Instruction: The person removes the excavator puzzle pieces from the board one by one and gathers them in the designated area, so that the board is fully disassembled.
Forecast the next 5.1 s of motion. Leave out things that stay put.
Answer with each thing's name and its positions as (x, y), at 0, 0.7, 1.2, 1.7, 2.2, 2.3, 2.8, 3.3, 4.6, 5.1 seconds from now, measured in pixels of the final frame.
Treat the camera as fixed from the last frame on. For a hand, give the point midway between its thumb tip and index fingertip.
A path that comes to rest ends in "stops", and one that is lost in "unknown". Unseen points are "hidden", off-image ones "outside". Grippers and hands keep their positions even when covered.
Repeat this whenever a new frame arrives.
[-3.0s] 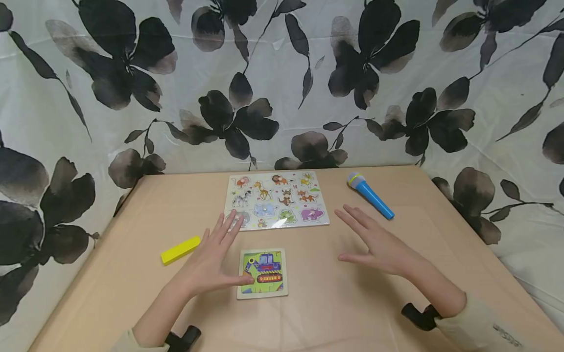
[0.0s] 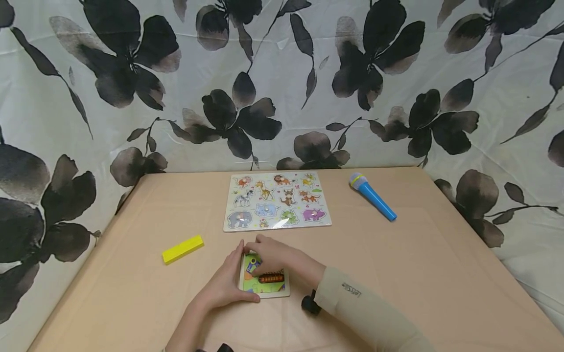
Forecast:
green puzzle piece with excavator arm: (251, 261) (251, 261) (251, 260) (251, 260) (253, 257) (252, 257) (260, 255) (286, 249) (311, 246) hidden
right hand: (244, 266) (249, 268) (250, 267) (249, 266) (249, 262) (249, 262) (258, 257) (285, 251) (307, 246) (290, 249)

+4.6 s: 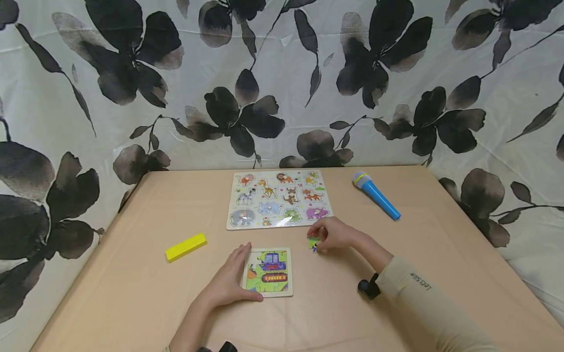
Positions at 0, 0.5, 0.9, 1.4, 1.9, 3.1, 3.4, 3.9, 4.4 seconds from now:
puzzle piece with blue cab window: (268, 257) (268, 257) (268, 257) (268, 257) (268, 257) (267, 256) (267, 256) (272, 253) (293, 250)
right hand: (310, 245) (294, 248) (277, 255) (262, 261) (261, 264) (261, 264) (263, 257) (267, 253) (291, 245)

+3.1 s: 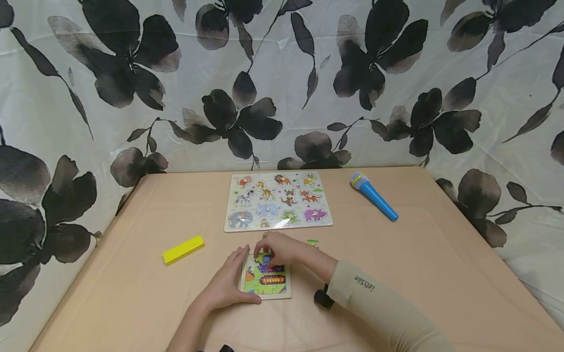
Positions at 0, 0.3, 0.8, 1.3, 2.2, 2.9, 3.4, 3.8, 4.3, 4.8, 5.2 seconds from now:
puzzle piece with blue cab window: (264, 258) (265, 257) (269, 255) (291, 252) (331, 246) (331, 246) hidden hidden hidden (333, 246) (333, 246)
right hand: (259, 265) (261, 259) (265, 254) (288, 246) (329, 240) (328, 241) (309, 248) (293, 253) (277, 261) (274, 267) (274, 266)

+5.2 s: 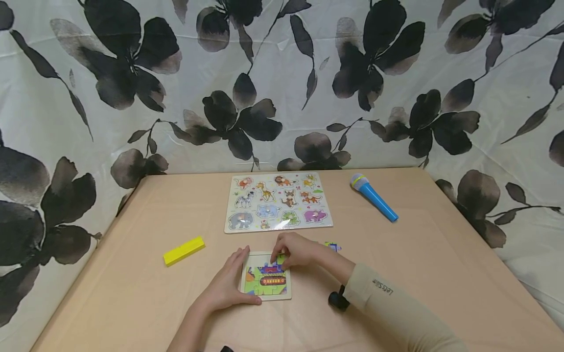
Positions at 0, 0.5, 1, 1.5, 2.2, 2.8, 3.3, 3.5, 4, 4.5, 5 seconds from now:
green and blue corner puzzle piece: (281, 260) (280, 257) (307, 247) (344, 246) (352, 249) stops
right hand: (274, 267) (276, 259) (305, 249) (343, 246) (350, 249) (336, 249) (308, 256) (295, 258) (266, 268) (255, 276) (255, 278)

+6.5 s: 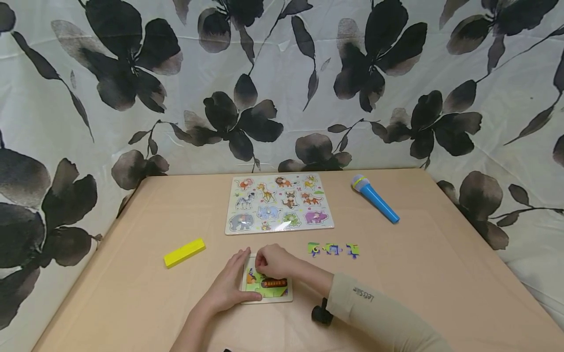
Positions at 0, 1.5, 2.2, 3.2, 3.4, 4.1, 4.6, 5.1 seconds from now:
green puzzle piece with orange bucket: (253, 276) (313, 267) (315, 267) hidden hidden hidden hidden hidden
right hand: (256, 272) (313, 262) (315, 261) (271, 272) (266, 273) (266, 275) (267, 273) (269, 270)

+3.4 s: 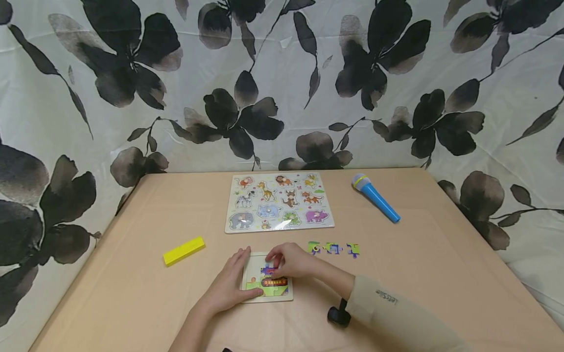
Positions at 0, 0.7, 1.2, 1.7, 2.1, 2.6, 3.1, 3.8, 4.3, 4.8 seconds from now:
purple and red puzzle piece: (267, 275) (267, 274) (267, 274) (267, 271) (284, 260) (319, 260) (335, 265) stops
right hand: (266, 272) (266, 274) (267, 272) (269, 269) (286, 257) (319, 258) (336, 260) (334, 261) (313, 263) (285, 269)

